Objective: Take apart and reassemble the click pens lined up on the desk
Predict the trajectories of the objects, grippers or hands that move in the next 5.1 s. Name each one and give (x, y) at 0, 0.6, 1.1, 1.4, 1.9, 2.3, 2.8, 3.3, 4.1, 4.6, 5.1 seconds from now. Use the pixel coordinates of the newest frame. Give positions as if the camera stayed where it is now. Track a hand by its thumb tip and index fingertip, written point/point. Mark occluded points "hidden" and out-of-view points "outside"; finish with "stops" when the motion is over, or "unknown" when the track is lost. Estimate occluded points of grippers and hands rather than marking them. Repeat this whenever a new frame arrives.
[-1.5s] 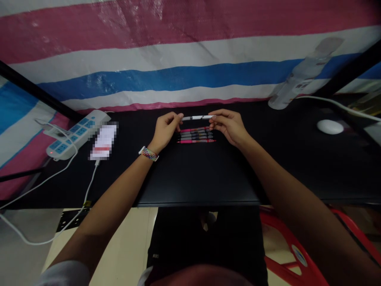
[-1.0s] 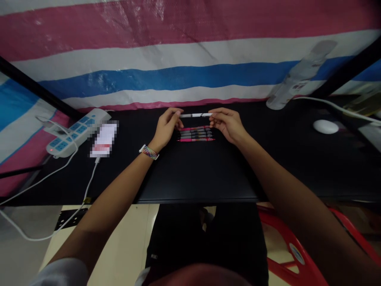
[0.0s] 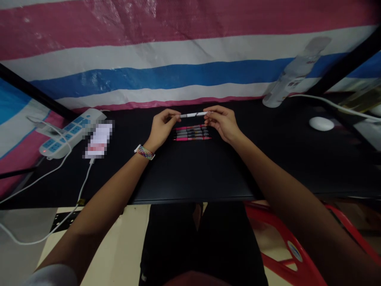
white click pen: (192, 115) (194, 112) (193, 110) (192, 110) (194, 110) (194, 110) (192, 111) (194, 110) (194, 110) (191, 115) (190, 123)
left hand: (180, 114)/(180, 114) (182, 115)/(179, 112) (183, 114)/(179, 111) (181, 113)/(178, 111) (181, 113)/(178, 111) (181, 114)/(180, 112) (181, 113)/(179, 111) (183, 114)/(180, 114) (184, 115)/(180, 114) (181, 118)/(179, 115) (178, 125)/(181, 123)
right hand: (205, 113)/(204, 111) (212, 102)/(204, 105) (212, 102)/(205, 103) (213, 103)/(206, 104) (213, 101)/(206, 103) (215, 102)/(209, 103) (214, 105)/(210, 103) (214, 104)/(210, 102) (214, 103)/(210, 101) (205, 112)/(204, 112) (204, 123)/(199, 123)

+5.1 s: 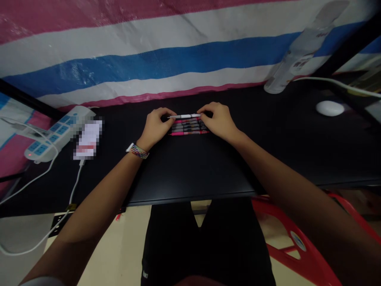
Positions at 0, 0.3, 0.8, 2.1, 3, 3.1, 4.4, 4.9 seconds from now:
red click pen: (188, 133) (188, 133) (188, 133) (188, 133) (188, 133) (188, 133) (188, 121) (185, 108)
left hand: (173, 119)/(176, 117) (173, 120)/(177, 119) (174, 107)/(174, 108) (183, 120)/(187, 119) (181, 124)/(188, 122) (179, 124)/(188, 122) (181, 107)/(184, 113) (177, 109)/(178, 107)
right hand: (201, 115)/(195, 115) (200, 115)/(195, 116) (201, 111)/(193, 110) (198, 118)/(190, 118) (199, 123)/(190, 121) (198, 122)/(190, 122) (190, 125)/(185, 126) (200, 102)/(202, 107)

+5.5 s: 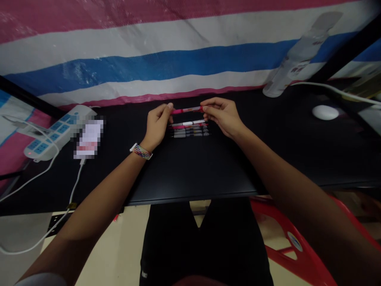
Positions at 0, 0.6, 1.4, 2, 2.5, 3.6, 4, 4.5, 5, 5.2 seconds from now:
left hand: (176, 103)/(176, 114) (177, 104)/(173, 110) (172, 100)/(171, 119) (172, 105)/(170, 103) (171, 108)/(172, 103) (168, 100)/(166, 108) (168, 103)/(168, 104) (175, 106)/(173, 109) (179, 107)/(175, 113) (180, 108)/(176, 114)
right hand: (199, 108)/(201, 105) (200, 104)/(203, 102) (202, 107)/(203, 102) (207, 103)/(209, 102) (209, 105)/(210, 102) (214, 103)/(215, 98) (215, 104)/(215, 98) (205, 106)/(207, 104) (201, 106)/(201, 104) (200, 105)/(202, 104)

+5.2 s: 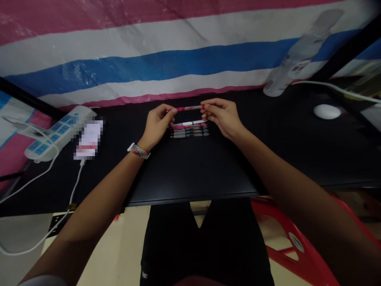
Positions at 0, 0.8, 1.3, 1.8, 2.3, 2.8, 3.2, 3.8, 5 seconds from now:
left hand: (180, 108)/(176, 114) (178, 105)/(177, 108) (180, 109)/(177, 106) (181, 109)/(179, 110) (182, 111)/(181, 112) (182, 114)/(181, 113) (181, 108)/(179, 104) (179, 107)/(174, 103) (179, 107)/(173, 104)
right hand: (200, 105)/(202, 104) (197, 103)/(200, 104) (198, 101)/(200, 104) (198, 96)/(202, 107) (197, 97)/(204, 107) (198, 96)/(205, 107) (209, 92)/(196, 98) (210, 94)/(200, 94) (213, 93)/(202, 94)

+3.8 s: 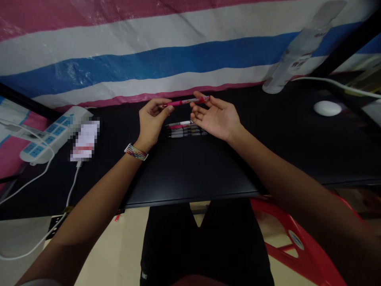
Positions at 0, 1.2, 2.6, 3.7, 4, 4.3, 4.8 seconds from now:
red click pen: (184, 102) (186, 102) (187, 100) (186, 115) (186, 118) (186, 119) (186, 121)
left hand: (176, 107)/(171, 102) (176, 106)/(170, 103) (177, 106)/(170, 105) (174, 116)/(176, 114) (173, 119)/(177, 119) (172, 119)/(176, 119) (172, 107)/(176, 111)
right hand: (207, 92)/(197, 93) (210, 91)/(199, 92) (211, 86)/(197, 87) (199, 113)/(193, 113) (198, 115)/(191, 118) (199, 117)/(191, 119) (199, 112)/(189, 108)

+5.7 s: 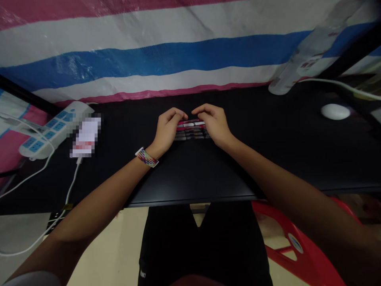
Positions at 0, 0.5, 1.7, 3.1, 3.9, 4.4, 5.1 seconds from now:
left hand: (182, 112)/(186, 119) (169, 110)/(172, 108) (164, 109)/(156, 97) (168, 115)/(162, 101) (169, 115)/(162, 101) stops
right hand: (200, 115)/(190, 114) (209, 108)/(202, 107) (212, 104)/(208, 95) (209, 106)/(209, 96) (207, 107)/(208, 97) stops

